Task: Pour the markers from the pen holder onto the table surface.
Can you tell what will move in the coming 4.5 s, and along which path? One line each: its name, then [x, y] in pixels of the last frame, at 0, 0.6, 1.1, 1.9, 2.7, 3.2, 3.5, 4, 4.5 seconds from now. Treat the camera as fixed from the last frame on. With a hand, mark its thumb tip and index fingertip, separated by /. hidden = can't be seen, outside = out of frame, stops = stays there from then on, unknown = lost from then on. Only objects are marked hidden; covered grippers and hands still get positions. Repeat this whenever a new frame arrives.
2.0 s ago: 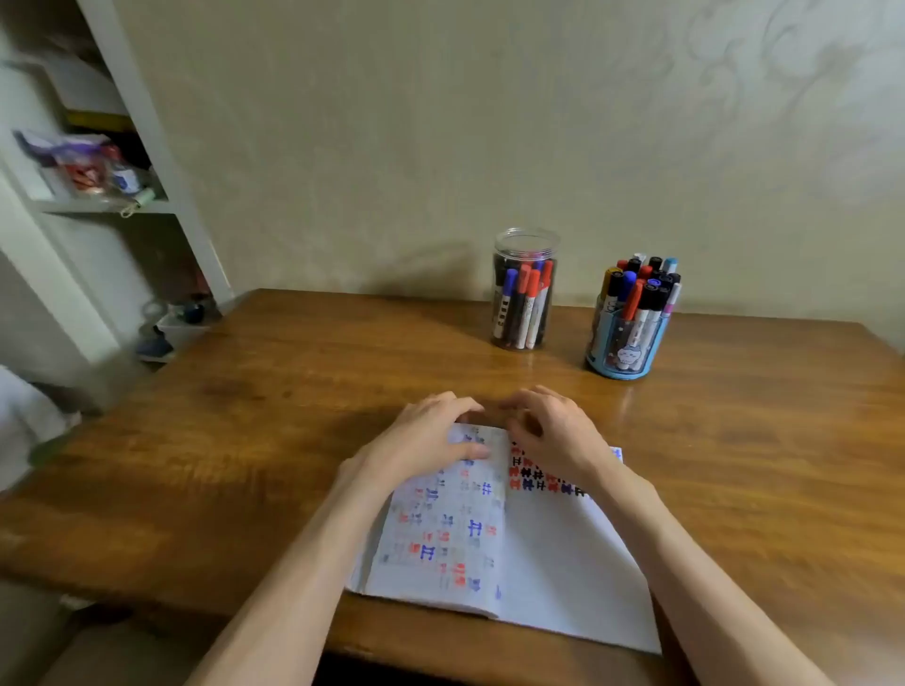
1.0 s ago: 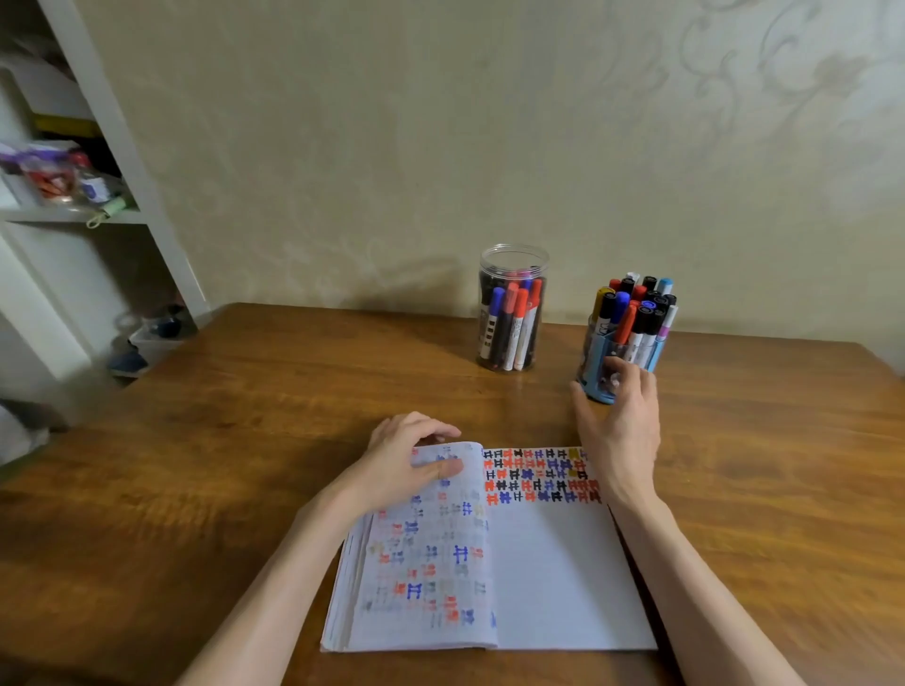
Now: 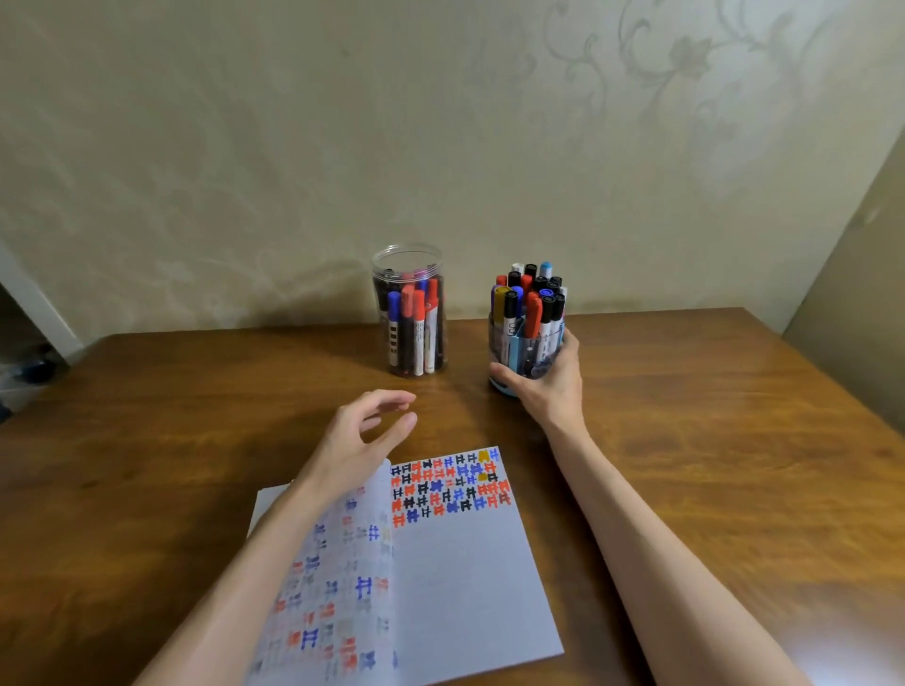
blue pen holder: [526, 352] [504, 366] [366, 422] [388, 391] [388, 361] [401, 340] [414, 339] [450, 334] [461, 328]
bunch of markers: [527, 306] [501, 317] [308, 416] [332, 397] [331, 392] [339, 399] [343, 406] [349, 407] [363, 412]
gold marker: [499, 320] [467, 343] [320, 461] [342, 421] [352, 414] [342, 412] [348, 411] [359, 413] [387, 451]
left hand: [416, 417]/[417, 401] [409, 416]/[399, 379] [313, 427]/[286, 357] [328, 389]/[323, 378] [325, 385]/[314, 363] [336, 392]/[342, 375] [359, 408]/[365, 394] [358, 417]/[361, 392] [399, 438]/[390, 398]
right hand: [494, 369]/[556, 325] [478, 394]/[532, 328] [372, 475]/[362, 372] [378, 390]/[410, 328] [370, 360]/[398, 291] [375, 327]/[402, 265] [391, 321]/[417, 264] [438, 304]/[459, 256] [452, 292]/[471, 246]

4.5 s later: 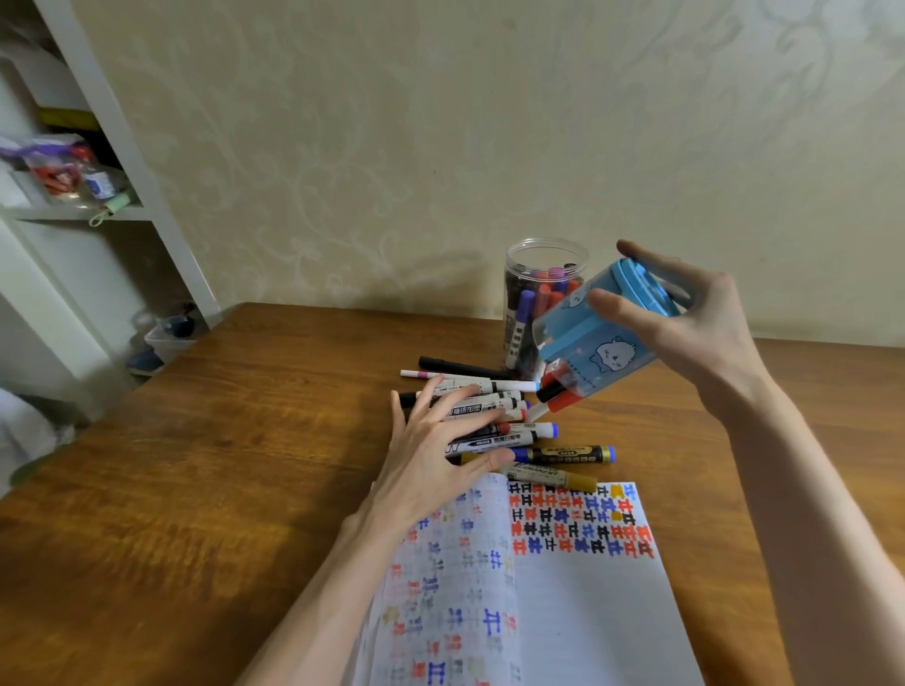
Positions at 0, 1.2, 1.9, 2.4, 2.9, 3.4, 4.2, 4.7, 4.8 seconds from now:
blue pen holder: [604, 331] [533, 332] [564, 331] [574, 333] [538, 339] [461, 353] [444, 377] [586, 355] [602, 356]
bunch of markers: [488, 417] [467, 416] [457, 416] [467, 417] [495, 426] stops
red-capped white marker: hidden hidden hidden [509, 424] [541, 435] stops
left hand: [511, 445]/[498, 396] [479, 416]/[462, 365] [418, 406]/[420, 386] [446, 408]/[449, 383] [478, 421]/[459, 376] [472, 423]/[420, 339] [448, 392]/[409, 319] [519, 413]/[488, 343] [525, 414]/[499, 352]
right hand: [602, 287]/[626, 234] [550, 285]/[564, 238] [580, 282]/[596, 242] [574, 293]/[599, 244] [526, 313]/[542, 253] [476, 311]/[486, 267] [437, 423]/[454, 330] [555, 395]/[605, 316] [562, 391]/[619, 319]

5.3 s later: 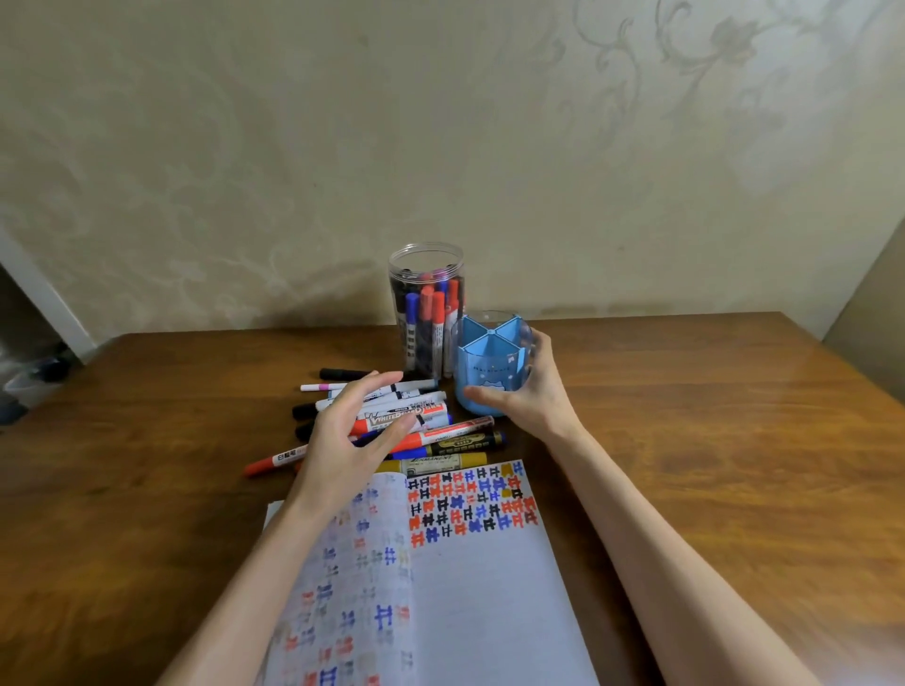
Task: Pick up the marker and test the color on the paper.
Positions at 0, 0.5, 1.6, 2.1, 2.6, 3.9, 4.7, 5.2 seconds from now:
blue pen holder: [492, 365] [472, 371] stops
red-capped white marker: [443, 433] [443, 433] [447, 451] [464, 474] [373, 479] [456, 431] [342, 509] [347, 512]
left hand: [416, 412]/[404, 371] [379, 431]/[379, 399] [415, 479]/[417, 441] [415, 501]/[418, 530] [335, 505]/[351, 503] [350, 512]/[332, 468] [285, 541]/[298, 519] [286, 548]/[299, 525]
right hand: [468, 394]/[514, 329] [445, 406]/[458, 359] [427, 447]/[425, 463] [432, 470]/[437, 510] [346, 475]/[347, 501] [424, 422]/[422, 442] [315, 520]/[309, 548] [316, 521]/[319, 549]

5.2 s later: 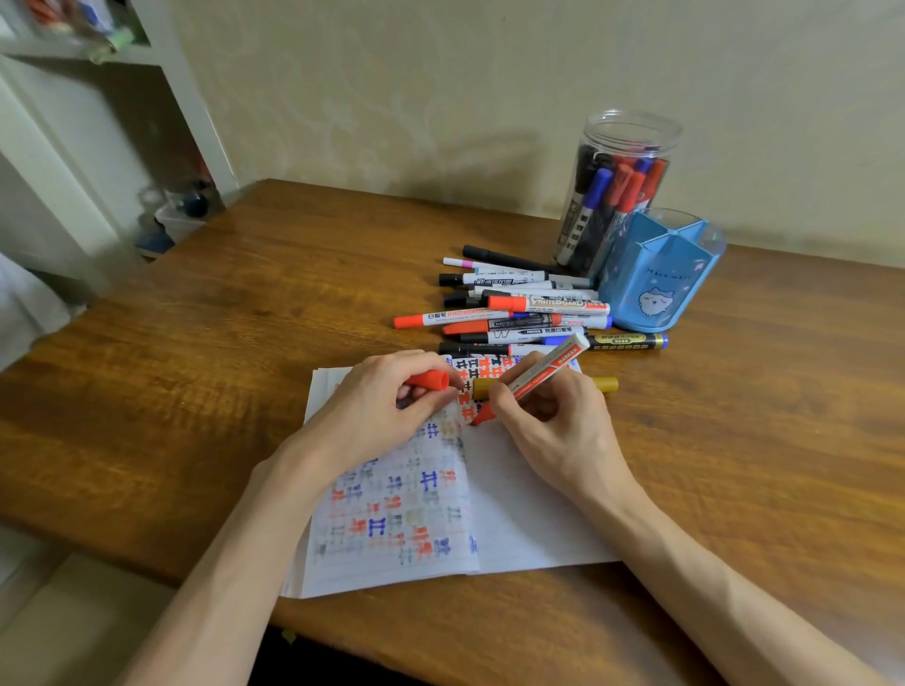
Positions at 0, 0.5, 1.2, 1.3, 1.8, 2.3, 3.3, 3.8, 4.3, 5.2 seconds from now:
red-capped white marker: [533, 376] [527, 376] [550, 357] [545, 353] [511, 368] [471, 355] hidden hidden hidden hidden
gold marker: [546, 386] [546, 386] [546, 386] [546, 386] [546, 386] [546, 386] [546, 386] [546, 386] [530, 365] [583, 340]
left hand: [452, 398]/[466, 381] [452, 396]/[463, 381] [448, 378]/[457, 328] [453, 379]/[458, 338] [453, 380]/[467, 350] [426, 353]/[431, 338] outside/[22, 518] [421, 375]/[436, 365] [509, 376]/[517, 355] [494, 364]/[501, 393]
right hand: [495, 379]/[496, 405] [490, 381]/[488, 404] [524, 352]/[519, 365] [519, 349]/[514, 361] [509, 366]/[490, 367] [496, 369]/[504, 357] [180, 472]/[151, 461] [491, 396]/[474, 370] [538, 373]/[534, 359] [559, 337]/[546, 352]

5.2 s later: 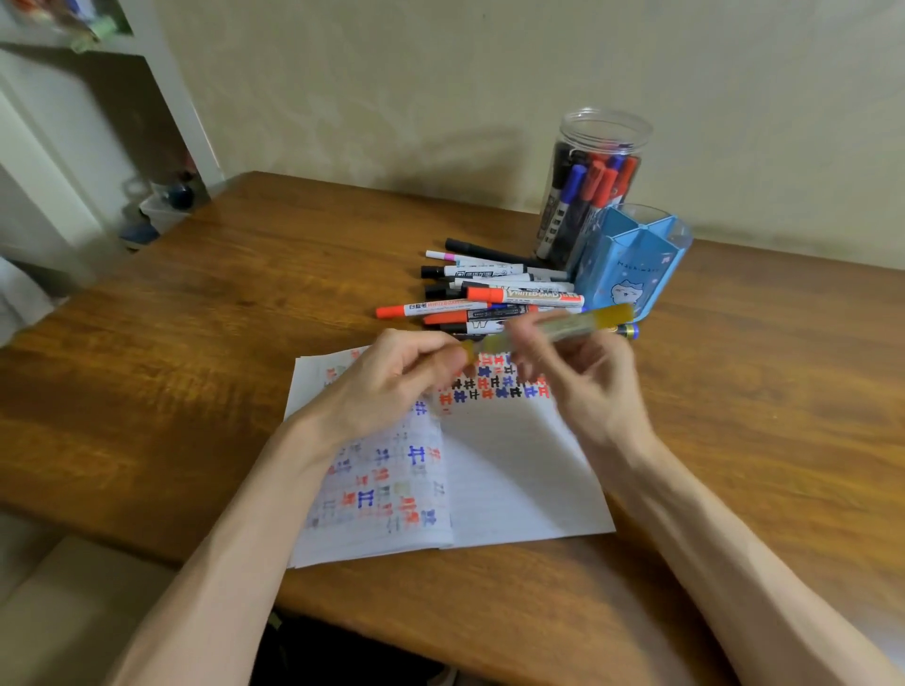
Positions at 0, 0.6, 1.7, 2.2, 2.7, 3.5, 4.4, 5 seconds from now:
gold marker: [549, 330] [514, 366] [517, 371] [522, 368] [558, 339] [502, 360] [513, 300] [626, 209]
left hand: [465, 352]/[472, 379] [437, 347]/[442, 341] [434, 352]/[438, 341] [431, 356]/[439, 335] [441, 371]/[445, 341] [443, 370]/[455, 339] [501, 289]/[504, 273] [649, 168]/[655, 116]
right hand: [525, 326]/[514, 341] [477, 374]/[477, 394] [476, 374]/[477, 387] [483, 377]/[477, 391] [530, 329]/[520, 353] [504, 352]/[484, 353] [567, 327]/[569, 303] [634, 312]/[651, 274]

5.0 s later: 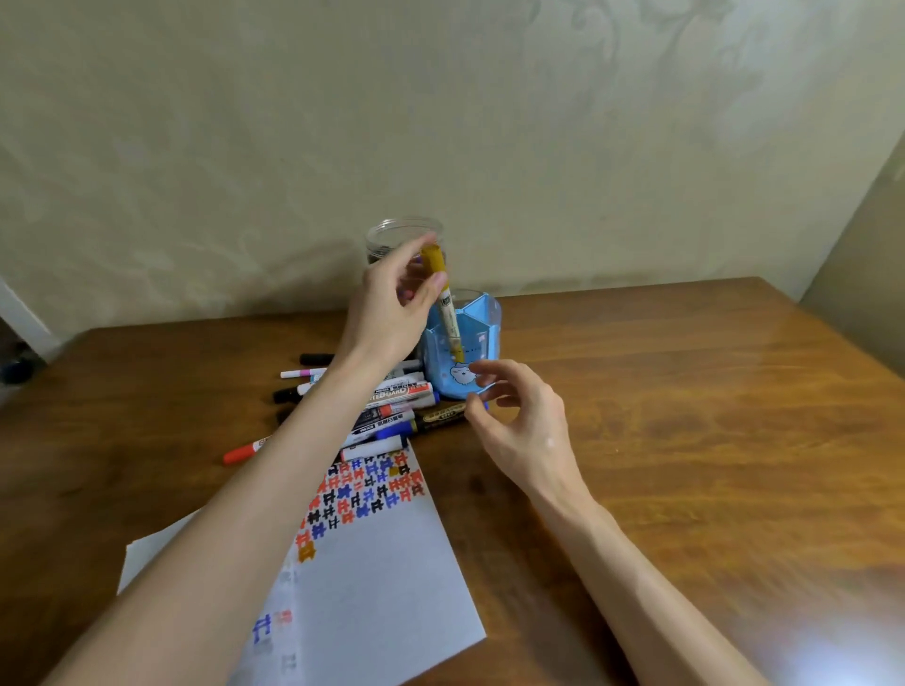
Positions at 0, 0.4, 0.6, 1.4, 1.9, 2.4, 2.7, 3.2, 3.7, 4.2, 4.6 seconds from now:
gold marker: [447, 303] [462, 330] stops
black-capped grey marker: [361, 451] [361, 451] [361, 451] [382, 441] [406, 445] [406, 459] [403, 465] [408, 464] [406, 467] [403, 469] [424, 447]
left hand: [439, 276]/[432, 232] [441, 318]/[430, 278] [374, 371]/[379, 346] [321, 486]/[330, 443] [331, 487]/[351, 479] [290, 482]/[304, 455] [303, 495]/[309, 465] [302, 494]/[306, 464] [302, 494]/[305, 466] [301, 499]/[310, 469] [291, 513]/[313, 466]
right hand: [470, 397]/[475, 360] [472, 406]/[471, 373] [439, 433]/[437, 400] [366, 452]/[367, 448] [350, 467]/[344, 468] [345, 494]/[342, 511] [336, 504]/[337, 515] [343, 502]/[344, 515] [335, 505]/[338, 514] [337, 508]/[343, 524] [357, 470]/[357, 470]

